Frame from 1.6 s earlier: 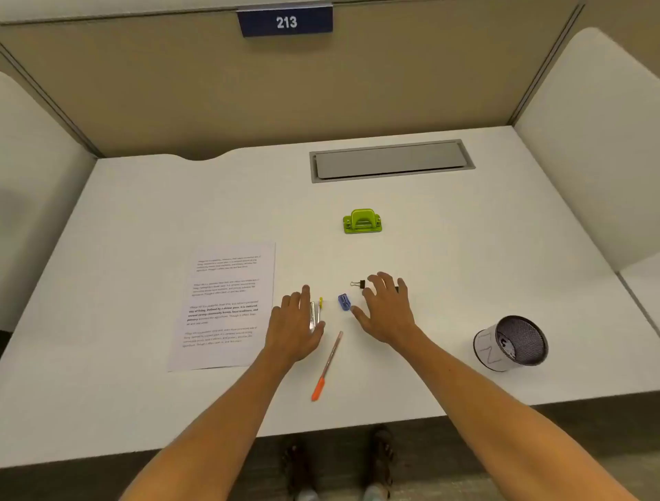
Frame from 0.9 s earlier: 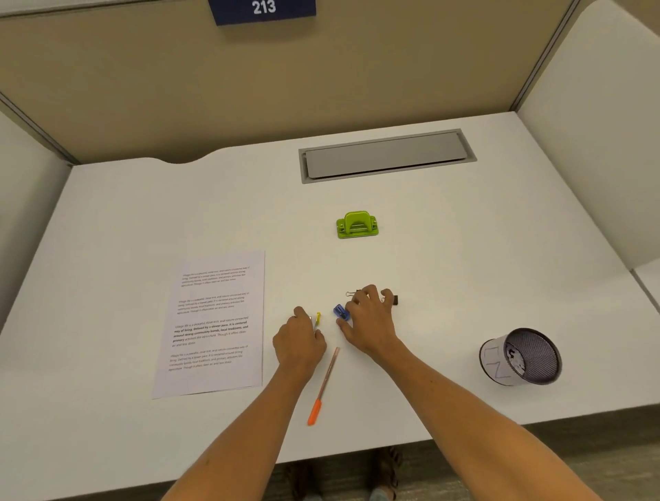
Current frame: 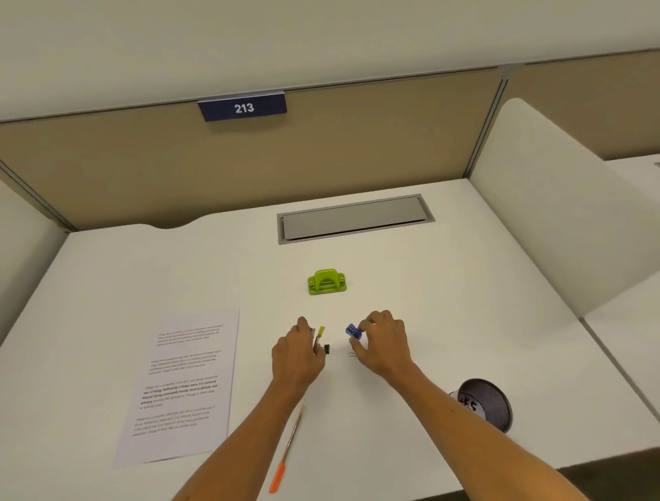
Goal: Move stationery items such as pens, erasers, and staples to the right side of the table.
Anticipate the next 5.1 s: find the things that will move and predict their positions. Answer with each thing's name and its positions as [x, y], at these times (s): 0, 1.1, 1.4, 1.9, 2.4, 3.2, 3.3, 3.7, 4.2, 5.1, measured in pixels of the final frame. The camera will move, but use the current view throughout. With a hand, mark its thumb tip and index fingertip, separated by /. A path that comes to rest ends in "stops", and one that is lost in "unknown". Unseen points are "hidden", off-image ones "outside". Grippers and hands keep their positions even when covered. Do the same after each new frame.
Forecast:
small silver stapler with yellow tips: [319, 335] [433, 280] [457, 277] stops
blue pencil sharpener: [354, 332] [468, 278] [484, 277] [478, 279] stops
pen with orange cap: [287, 450] [287, 450] [287, 450] [287, 450] [287, 450] [287, 450] [287, 450] [287, 450] [288, 450] [356, 351]
black binder clip: [353, 353] [353, 353] [353, 353] [353, 353] [353, 353] [353, 353] [353, 353] [353, 353] [359, 351] [402, 312]
left hand: [317, 343]/[307, 332] [434, 283]/[423, 275] [455, 280]/[448, 271] [466, 277]/[451, 261] [452, 273]/[431, 259] [344, 333]/[328, 313] [333, 345]/[315, 328] [315, 391]/[291, 380] [302, 426]/[286, 413] [362, 327]/[352, 325]
right hand: [353, 337]/[362, 334] [467, 284]/[475, 283] [483, 281]/[490, 282] [477, 284]/[483, 285] [477, 281]/[485, 277] [378, 311]/[384, 299] [367, 326]/[371, 311] [350, 360]/[348, 331] [363, 352]/[351, 336] [401, 315]/[396, 298]

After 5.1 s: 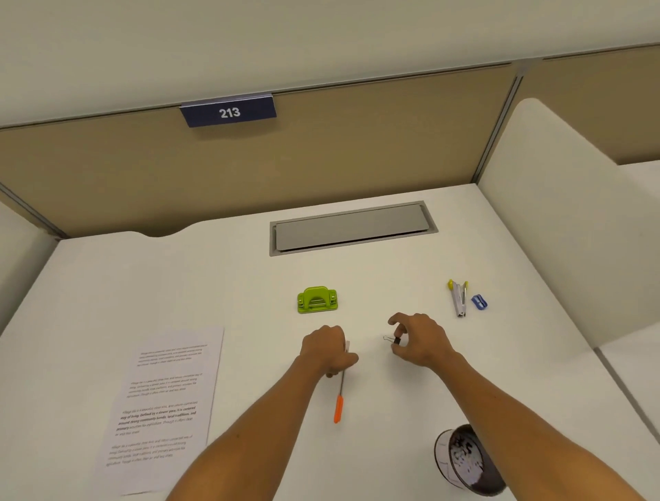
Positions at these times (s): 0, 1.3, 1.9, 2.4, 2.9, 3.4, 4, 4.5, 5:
pen with orange cap: [341, 384] [477, 322] stops
black binder clip: [395, 340] [502, 322] stops
black binder clip: [312, 374] [312, 374] [312, 374] [312, 374] [312, 374] [314, 377] [336, 360] [419, 319] [484, 315]
left hand: [350, 357]/[338, 355] [482, 300]/[471, 296] [474, 297]/[462, 294] [437, 297]/[424, 295] [358, 360]/[343, 332] [311, 383]/[312, 370] [336, 363]/[333, 354] [419, 323]/[416, 313] [483, 321]/[480, 311]
right hand: [394, 343]/[389, 323] [501, 323]/[504, 309] [497, 320]/[504, 308] [472, 311]/[480, 301] [390, 332]/[397, 315] [354, 358]/[361, 341] [382, 346]/[389, 329] [450, 325]/[459, 310] [509, 326]/[517, 312]

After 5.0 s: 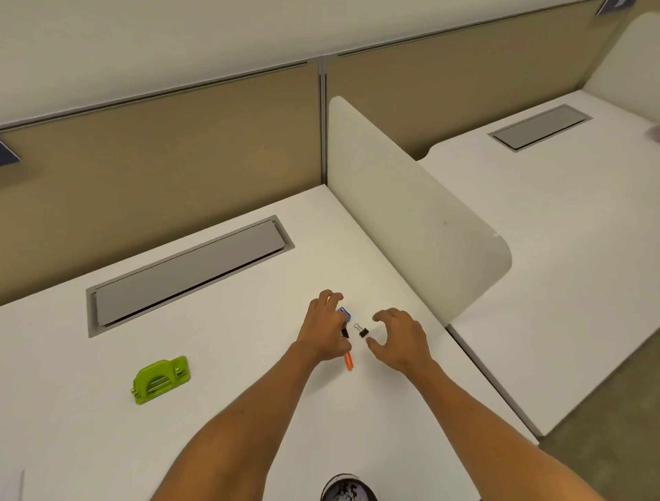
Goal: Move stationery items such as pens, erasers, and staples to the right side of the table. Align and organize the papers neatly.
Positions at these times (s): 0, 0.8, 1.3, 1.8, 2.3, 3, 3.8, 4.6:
left hand: [343, 340]/[340, 329] [341, 345]/[332, 309] [225, 405]/[197, 357] outside outside outside stops
right hand: [367, 337]/[374, 318] [357, 328]/[369, 312] [247, 367]/[259, 329] [85, 471]/[112, 413] outside outside outside outside

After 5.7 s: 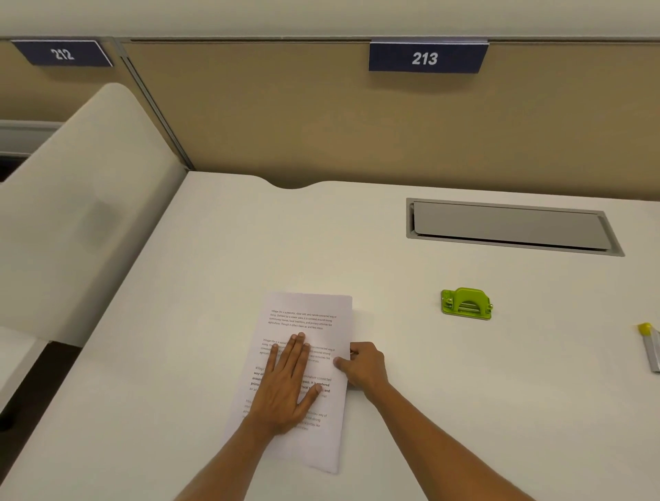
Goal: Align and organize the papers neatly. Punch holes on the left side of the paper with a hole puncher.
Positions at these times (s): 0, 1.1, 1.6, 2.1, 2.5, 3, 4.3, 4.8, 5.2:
printed white paper sheets: [295, 377] [355, 364] [378, 364] [410, 362] [453, 365] [489, 380] [486, 372] [481, 362] [483, 362]
left hand: [316, 383]/[305, 343] [316, 343]/[320, 332] [337, 339]/[339, 330] [370, 342]/[372, 326] [410, 338]/[412, 320] [452, 333]/[457, 321] [500, 279]/[491, 255] [500, 277]/[482, 252] [501, 280]/[483, 254]
right hand: [337, 362]/[336, 357] [396, 355]/[394, 348] [427, 365]/[427, 357] [457, 370]/[455, 361] [495, 381]/[495, 370] [519, 411]/[518, 403] [488, 410]/[492, 407] [481, 397]/[484, 395] [483, 397]/[485, 395]

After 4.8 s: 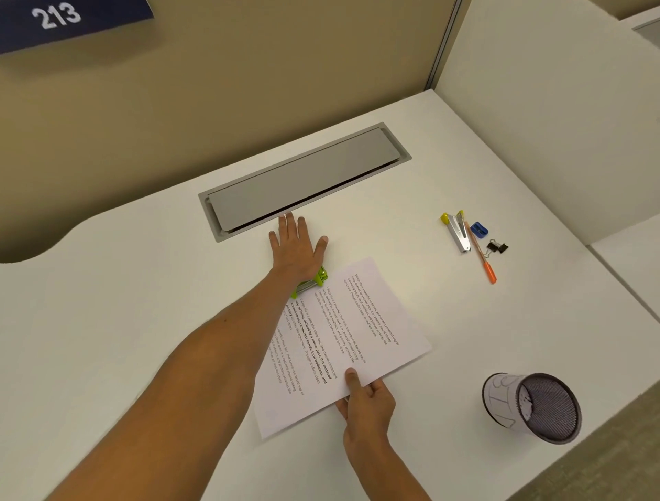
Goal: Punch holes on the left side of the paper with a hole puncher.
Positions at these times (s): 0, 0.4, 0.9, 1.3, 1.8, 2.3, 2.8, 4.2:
printed white paper sheets: [332, 343] [335, 341] [339, 339] [340, 335] [338, 335] [336, 331] [337, 335] [335, 358]
left hand: [322, 237]/[298, 218] [325, 239]/[301, 219] [325, 240]/[301, 221] [326, 241]/[301, 222] [326, 241]/[301, 222] [325, 240]/[303, 216] [328, 242]/[307, 217] [299, 294]/[279, 260]
right hand: [349, 372]/[351, 368] [351, 371]/[352, 366] [358, 367]/[358, 361] [360, 363]/[359, 357] [357, 364]/[356, 367] [355, 362]/[358, 353] [355, 365]/[358, 352] [363, 387]/[363, 391]

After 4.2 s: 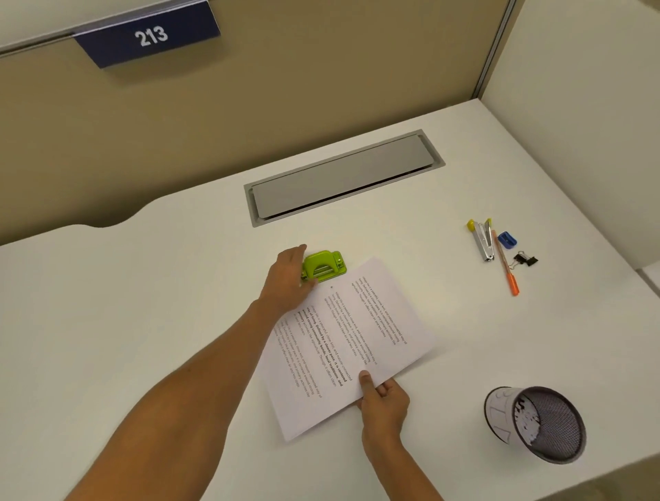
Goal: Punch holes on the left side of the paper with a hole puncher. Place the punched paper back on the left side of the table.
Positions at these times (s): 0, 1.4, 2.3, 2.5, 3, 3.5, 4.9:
printed white paper sheets: [340, 343] [278, 343] [264, 361] [263, 372] [260, 353] [257, 338] [142, 423]
left hand: [315, 279]/[301, 247] [215, 371]/[218, 363] [201, 389]/[196, 384] [195, 386]/[189, 382] [203, 372]/[203, 365] [185, 371]/[184, 362] [80, 445]/[82, 435]
right hand: [363, 374]/[362, 378] [335, 348]/[328, 336] [328, 349]/[309, 342] [328, 343]/[311, 340] [323, 335]/[311, 332] [317, 313]/[305, 308] [175, 374]/[185, 382]

